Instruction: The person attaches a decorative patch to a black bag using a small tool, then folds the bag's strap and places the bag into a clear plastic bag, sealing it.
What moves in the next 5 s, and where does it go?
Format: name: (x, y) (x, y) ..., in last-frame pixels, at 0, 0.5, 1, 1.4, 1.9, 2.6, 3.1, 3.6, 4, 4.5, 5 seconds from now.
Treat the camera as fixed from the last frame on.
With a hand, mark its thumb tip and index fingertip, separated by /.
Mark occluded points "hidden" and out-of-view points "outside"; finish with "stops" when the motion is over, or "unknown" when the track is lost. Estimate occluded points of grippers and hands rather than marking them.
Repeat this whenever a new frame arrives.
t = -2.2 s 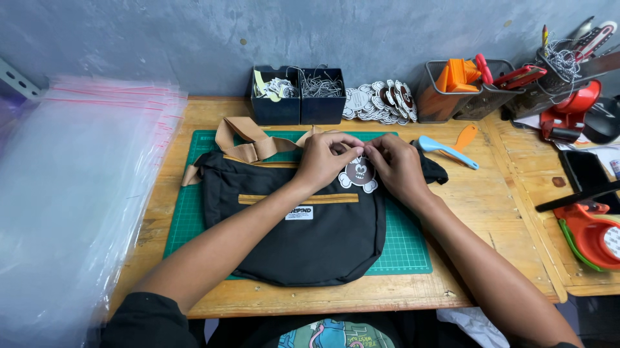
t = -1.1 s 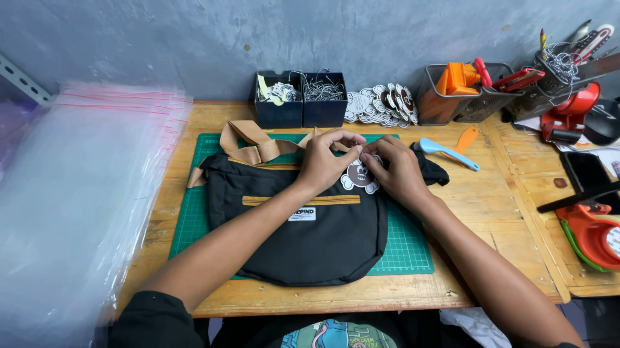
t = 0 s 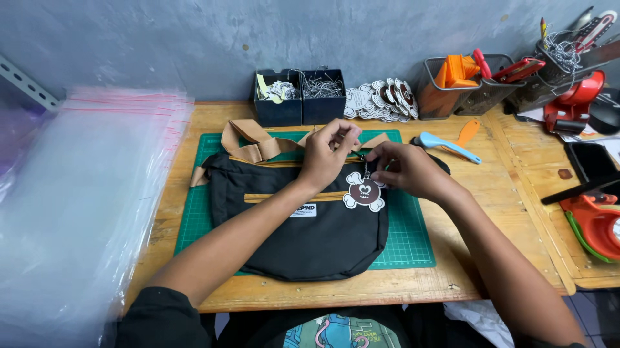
skull and crossbones tag: (364, 191) (344, 187) (354, 185) stops
left hand: (358, 129)/(360, 133) (359, 148)/(342, 159) (263, 161)/(266, 156) (248, 167)/(247, 155) (260, 146)/(264, 144) (240, 144)/(239, 136) (210, 143)/(203, 141) (189, 132)/(185, 101) (166, 119)/(159, 101) (183, 138)/(185, 148) (190, 134)/(172, 102)
right hand: (376, 178)/(371, 161) (343, 201)/(352, 192) (368, 160)/(362, 154) (384, 162)/(373, 143) (290, 161)/(283, 120) (350, 96)/(338, 88) (352, 107)/(343, 99) (358, 102)/(350, 93) (354, 103)/(345, 94) (367, 96)/(363, 93) (368, 98)/(362, 93)

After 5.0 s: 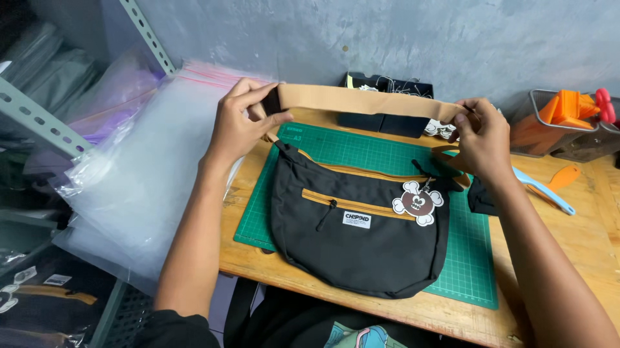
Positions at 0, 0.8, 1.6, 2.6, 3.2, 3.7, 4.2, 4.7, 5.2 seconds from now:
left hand: (289, 116)/(281, 85) (227, 62)/(238, 93) (242, 71)/(262, 87) (334, 138)/(334, 111) (362, 157)/(348, 157) (347, 131)/(339, 147) (280, 86)/(279, 97) (231, 76)/(240, 84) (278, 132)/(287, 116)
right hand: (461, 116)/(456, 111) (413, 139)/(394, 141) (443, 107)/(428, 108) (398, 154)/(401, 128) (373, 157)/(376, 125) (372, 159)/(378, 131) (400, 145)/(407, 122) (432, 159)/(436, 146) (442, 171)/(439, 184)

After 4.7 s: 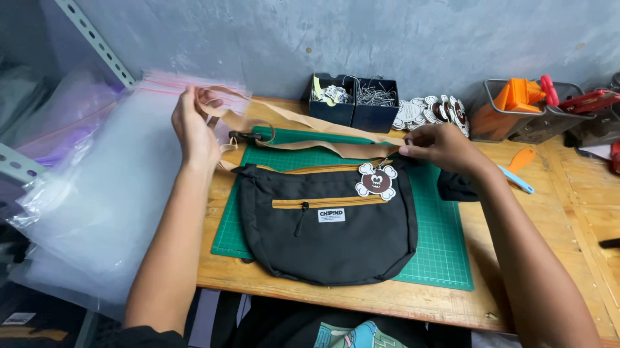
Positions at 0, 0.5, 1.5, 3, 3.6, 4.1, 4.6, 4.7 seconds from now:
black bag with tan strap: (330, 221) (330, 234) (337, 239) stops
left hand: (193, 86)/(204, 93) (249, 140)/(256, 123) (201, 125)/(203, 110) (319, 172)/(324, 165) (321, 172)/(313, 170) (306, 164)/(296, 163) (305, 154)/(294, 161) (305, 154)/(294, 158)
right hand: (403, 155)/(405, 142) (413, 166)/(411, 179) (454, 192)/(448, 200) (346, 137)/(336, 139) (331, 136)/(318, 151) (380, 159)/(383, 157) (378, 166)/(382, 160) (376, 167)/(382, 157)

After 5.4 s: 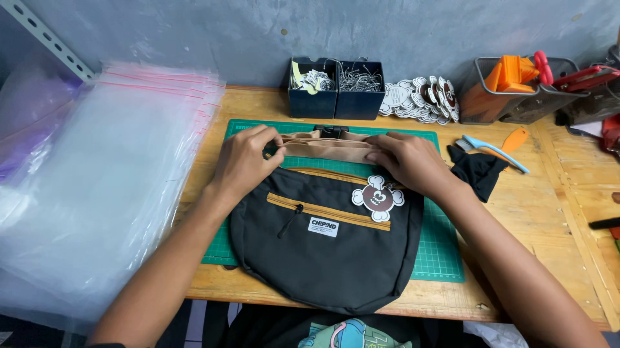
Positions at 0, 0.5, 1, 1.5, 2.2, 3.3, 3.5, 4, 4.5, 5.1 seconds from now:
black bag with tan strap: (324, 234) (325, 232) (326, 234) (330, 239) (335, 241) (333, 245) (331, 245) (324, 256) (316, 250) (317, 251)
skull and crossbones tag: (378, 198) (378, 198) (378, 198) (378, 198) (405, 198) (405, 224) (408, 227) (405, 245) (403, 240) (390, 238)
left hand: (280, 148)/(277, 148) (292, 154)/(285, 149) (294, 152)/(292, 149) (311, 163)/(304, 157) (305, 177)/(298, 173) (310, 169)/(308, 167) (309, 168)/(308, 165) (319, 179)/(315, 174) (304, 171)/(293, 169) (322, 179)/(320, 170)
right hand: (372, 157)/(371, 147) (371, 157)/(374, 153) (367, 156)/(353, 132) (347, 161)/(348, 148) (361, 165)/(353, 156) (355, 198)/(378, 210) (366, 197)/(390, 214) (346, 212)/(333, 202) (360, 177)/(362, 170) (360, 162)/(363, 153)

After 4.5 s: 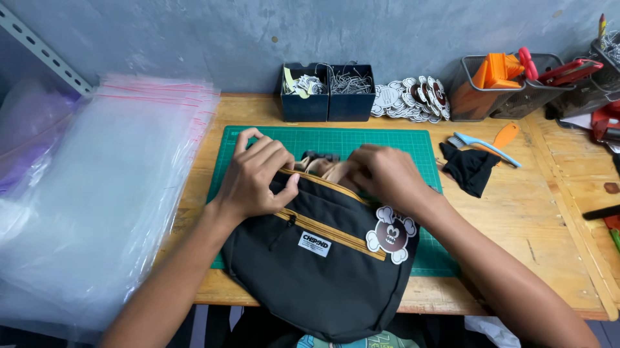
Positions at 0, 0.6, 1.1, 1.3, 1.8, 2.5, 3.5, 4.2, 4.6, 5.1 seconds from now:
black bag with tan strap: (313, 251) (314, 252) (315, 252) (314, 252) (316, 233) (322, 226) (318, 226) (316, 229) (312, 227) (311, 226)
skull and crossbones tag: (390, 234) (372, 228) (372, 228) (372, 228) (372, 228) (372, 228) (372, 228) (372, 228) (376, 176) (371, 190)
left hand: (298, 173)/(287, 171) (316, 180)/(315, 172) (304, 171)/(292, 173) (299, 170)/(291, 167) (274, 150)/(267, 150) (281, 155)/(274, 159) (302, 172)/(299, 165) (305, 174)/(300, 170) (300, 158)/(295, 160) (291, 167)/(273, 168)
right hand: (355, 178)/(356, 171) (354, 163)/(356, 154) (353, 179)/(354, 164) (345, 180)/(346, 161) (379, 151)/(363, 129) (359, 160)/(366, 153) (318, 152)/(322, 139) (323, 168)/(328, 163) (326, 163)/(348, 179) (326, 182)/(346, 190)

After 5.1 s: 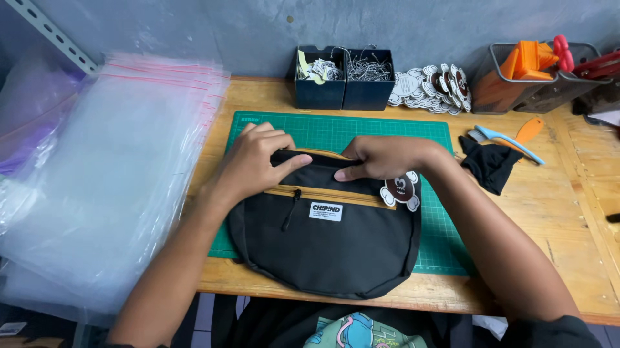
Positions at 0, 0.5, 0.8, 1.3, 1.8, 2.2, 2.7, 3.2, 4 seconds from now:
black bag with tan strap: (325, 218) (328, 211) (330, 212) (330, 210) (328, 212) (325, 207) (325, 209) (327, 209) (328, 184)
skull and crossbones tag: (400, 189) (398, 175) (397, 167) (396, 153) (406, 180) (416, 180) (424, 178) stops
left hand: (307, 157)/(287, 158) (308, 145)/(289, 152) (304, 162)/(272, 159) (307, 154)/(295, 146) (327, 166)/(315, 157) (323, 160)/(313, 152) (348, 183)/(352, 149) (348, 187)/(349, 162) (333, 166)/(339, 134)
right hand: (340, 174)/(361, 183) (320, 169)/(343, 178) (324, 171)/(343, 177) (323, 175)/(332, 173) (360, 156)/(376, 159) (352, 149)/(374, 154) (389, 137)/(388, 149) (377, 155)/(390, 161) (331, 168)/(339, 130)

